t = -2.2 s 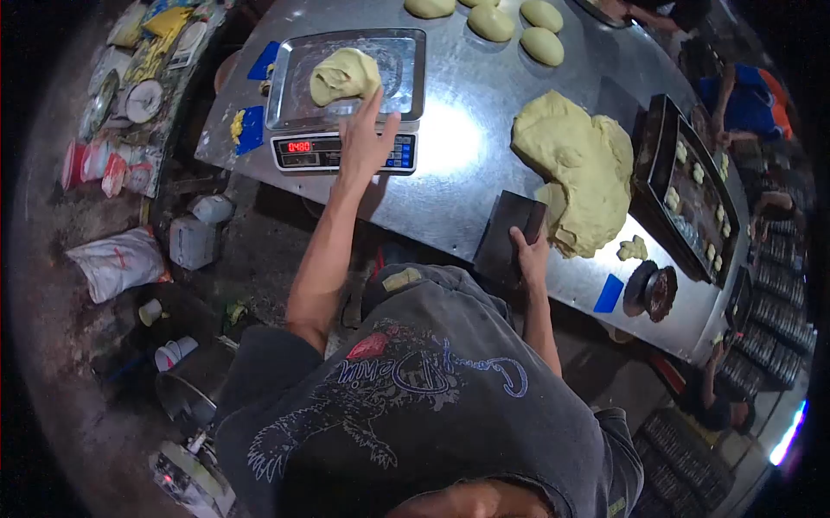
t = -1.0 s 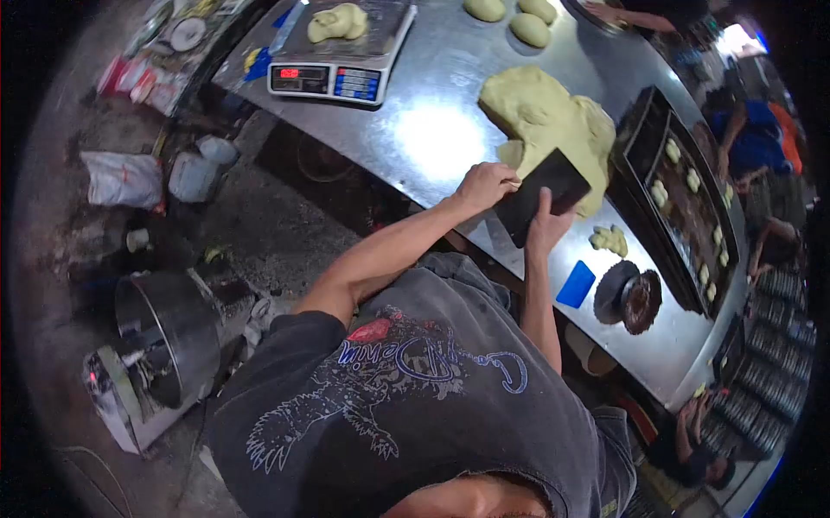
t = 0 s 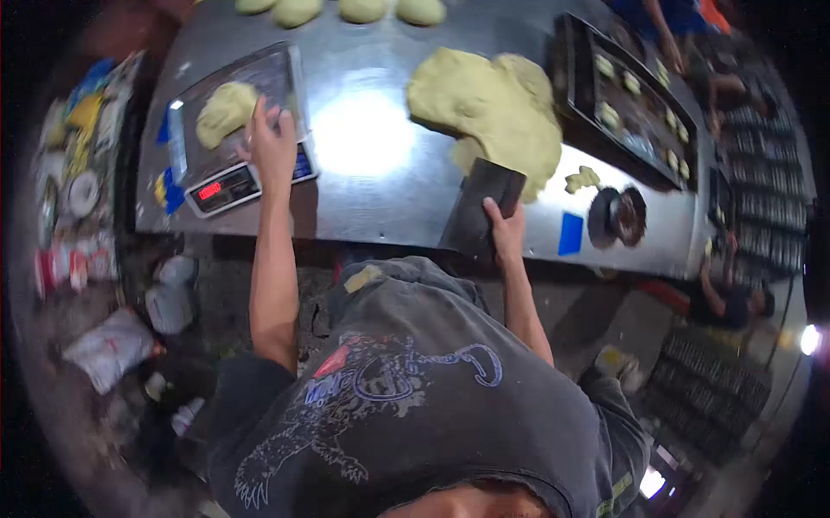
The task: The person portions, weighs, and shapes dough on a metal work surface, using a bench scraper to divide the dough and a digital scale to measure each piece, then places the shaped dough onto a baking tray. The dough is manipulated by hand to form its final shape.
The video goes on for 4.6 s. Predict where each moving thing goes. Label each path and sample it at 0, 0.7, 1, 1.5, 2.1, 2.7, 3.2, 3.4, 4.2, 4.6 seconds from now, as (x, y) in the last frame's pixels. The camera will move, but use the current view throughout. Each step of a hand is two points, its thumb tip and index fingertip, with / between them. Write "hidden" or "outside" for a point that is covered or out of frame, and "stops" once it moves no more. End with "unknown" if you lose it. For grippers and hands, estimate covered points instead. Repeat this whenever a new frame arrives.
metal bench scraper: (485, 205) (560, 235) (506, 202) (478, 192) (488, 183) (518, 204) (519, 183) (511, 182) (502, 184) (526, 201)
small dough piece: hidden (529, 189) (484, 213) hidden hidden hidden hidden hidden hidden hidden
left hand: (292, 116)/(270, 100) (525, 194)/(529, 184) (489, 215)/(484, 205) (263, 120)/(211, 120) (459, 252)/(435, 258) (629, 474)/(619, 449) (625, 473)/(634, 446) (577, 455)/(571, 437) (545, 516)/(566, 467) (608, 481)/(644, 444)
right hand: (489, 201)/(496, 193) (567, 231)/(574, 223) (509, 197)/(511, 185) (483, 182)/(485, 173) (483, 191)/(486, 184) (528, 194)/(529, 184) (529, 177)/(531, 168) (522, 175)/(524, 169) (514, 179)/(519, 174) (537, 195)/(539, 189)

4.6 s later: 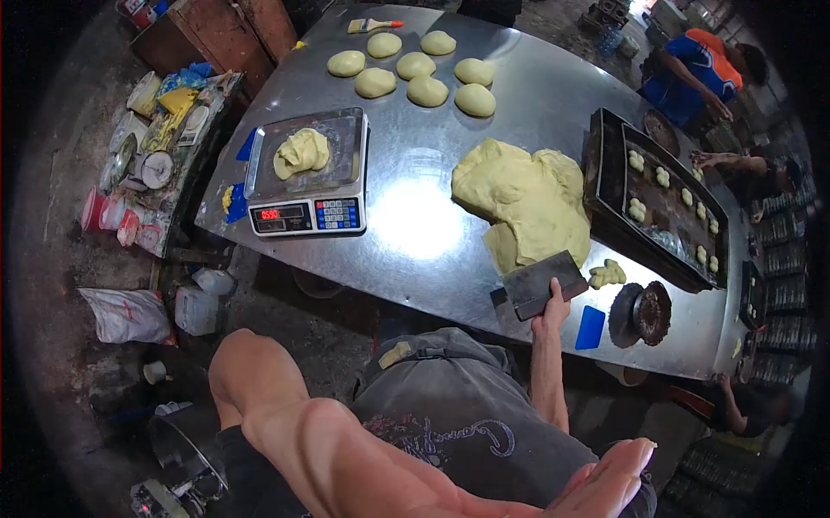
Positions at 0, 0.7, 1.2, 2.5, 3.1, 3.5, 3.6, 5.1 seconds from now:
metal bench scraper: (545, 285) (581, 312) (583, 343) (532, 279) (536, 215) (534, 235) (539, 236) (503, 294)
left hand: (547, 515)/(593, 463) (627, 487)/(653, 472) (544, 280)/(542, 257) (322, 157)/(300, 138) (345, 239)/(351, 233) (341, 212)/(347, 208) (346, 215)/(352, 211) (481, 158)/(431, 104)
right hand: (554, 279)/(559, 276) (597, 311)/(601, 306) (600, 343)/(606, 337) (537, 266)/(543, 262) (535, 201)/(544, 197) (532, 220)/(537, 218) (537, 221)/(543, 218) (503, 282)/(510, 277)

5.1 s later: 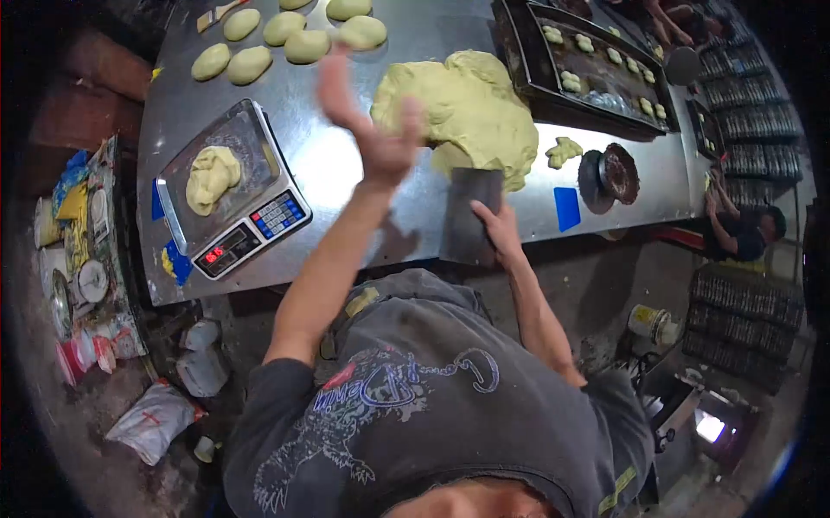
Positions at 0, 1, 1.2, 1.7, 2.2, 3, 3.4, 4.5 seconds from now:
metal bench scraper: (473, 211) (486, 143) stops
yellow dough portion: (213, 179) (213, 179) (210, 177) (219, 176) (337, 172) (407, 163) (361, 223) (436, 204)
left hand: (414, 100)/(335, 66) (221, 217)/(214, 214) (220, 219)/(216, 218) (232, 199)/(227, 197) (297, 179)/(315, 155) (298, 284)/(281, 280) (326, 241)/(339, 234) (474, 210)/(481, 197)
right hand: (473, 204)/(476, 195) (271, 203)/(258, 199) (219, 201)/(202, 193) (189, 151)/(183, 166) (310, 160)/(322, 169) (422, 176)/(426, 167) (352, 205)/(354, 224) (530, 193)/(518, 178)

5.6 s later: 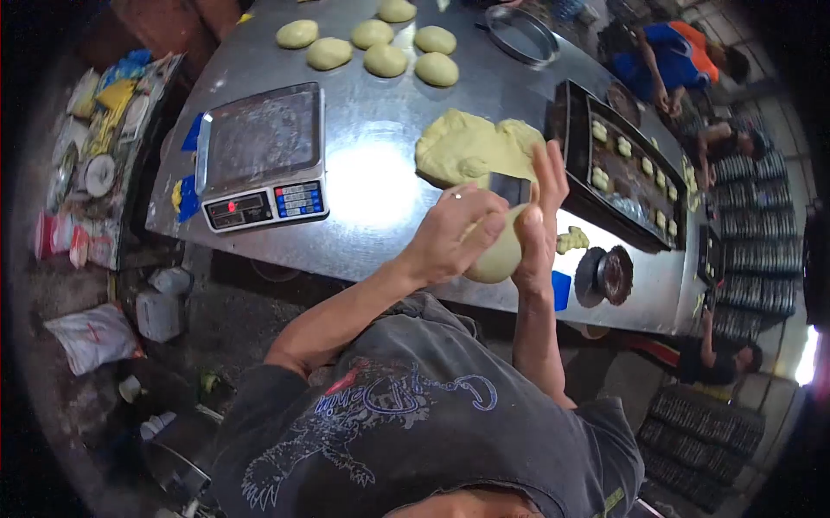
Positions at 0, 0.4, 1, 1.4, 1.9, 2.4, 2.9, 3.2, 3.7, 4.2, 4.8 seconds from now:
metal bench scraper: (510, 189) (510, 189) (510, 189) (506, 214) (482, 216) (461, 107) (450, 122) (424, 134) (484, 138) (437, 198) (453, 226)
yellow dough portion: (495, 246) (424, 256) (263, 64) stops
yellow dough portion: hidden hidden hidden hidden hidden hidden (445, 173) (440, 179) (433, 208) (415, 241) (260, 128)
left hand: (499, 230)/(507, 217) (249, 172)/(258, 145) (248, 207)/(262, 204) (309, 204)/(316, 201) (456, 277)/(449, 265) (444, 193)/(439, 185) (437, 129)/(426, 118) (430, 167)/(419, 160) (444, 210)/(425, 177) (417, 229)/(401, 220) (235, 130)/(247, 125)
right hand: (524, 214)/(510, 168) (412, 179)/(358, 215) (289, 130)/(283, 126) (525, 208)/(528, 212) (485, 231)/(497, 220) (472, 127)/(473, 118) (447, 122)/(457, 115) (427, 143)/(427, 129) (481, 132)/(488, 126) (433, 198)/(442, 191) (450, 220)/(456, 215)

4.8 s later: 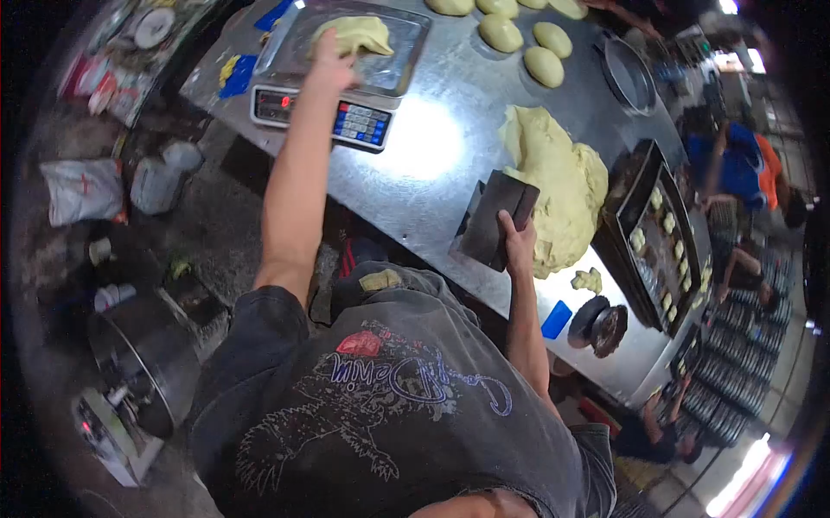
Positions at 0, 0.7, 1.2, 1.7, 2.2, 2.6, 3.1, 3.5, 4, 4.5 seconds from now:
metal bench scraper: (501, 219) (553, 245) (483, 197) (491, 198) (540, 258) (545, 253) (488, 209) (504, 212) (530, 245) (533, 220)
small dough piece: hidden (518, 185) (389, 206) hidden hidden hidden hidden hidden hidden hidden
small dough piece: hidden hidden hidden hidden hidden (512, 195) (415, 185) hidden hidden hidden
left hand: (333, 24)/(345, 26) (505, 191)/(510, 179) (376, 200)/(383, 197) (339, 39)/(301, 16) (497, 166)/(499, 158) (509, 193)/(509, 187) (415, 175)/(415, 178) (381, 49)/(352, 22) (411, 110)/(409, 96) (455, 210)/(458, 200)
right hand: (504, 213)/(508, 210) (549, 237)/(559, 230) (481, 188)/(489, 180) (501, 191)/(507, 187) (550, 254)/(551, 249) (548, 249)/(554, 242) (492, 201)/(504, 190) (511, 205)/(521, 199) (541, 238)/(546, 234) (556, 188)/(555, 183)

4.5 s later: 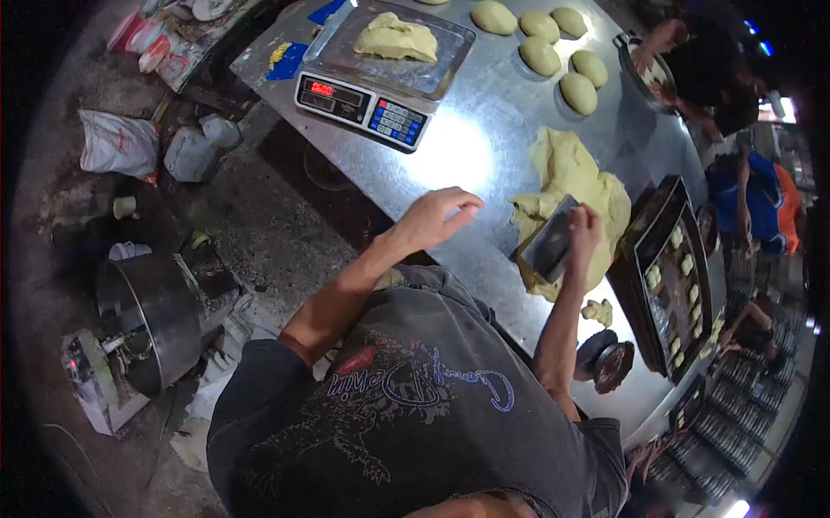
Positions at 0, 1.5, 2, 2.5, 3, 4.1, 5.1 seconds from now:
yellow dough portion: (396, 39) (509, 132) (462, 221) (480, 187) (470, 202) (545, 268) (433, 229)
left hand: (474, 211)/(478, 203) (449, 94)/(470, 111) (489, 218)/(468, 211) (365, 192)/(367, 184) (467, 163)/(478, 181) (570, 269)/(590, 241) (473, 198)/(471, 200)
right hand: (577, 209)/(577, 205) (520, 114)/(502, 120) (535, 252)/(522, 236) (472, 195)/(488, 194) (501, 185)/(488, 186) (608, 290)/(568, 228) (464, 205)/(447, 157)

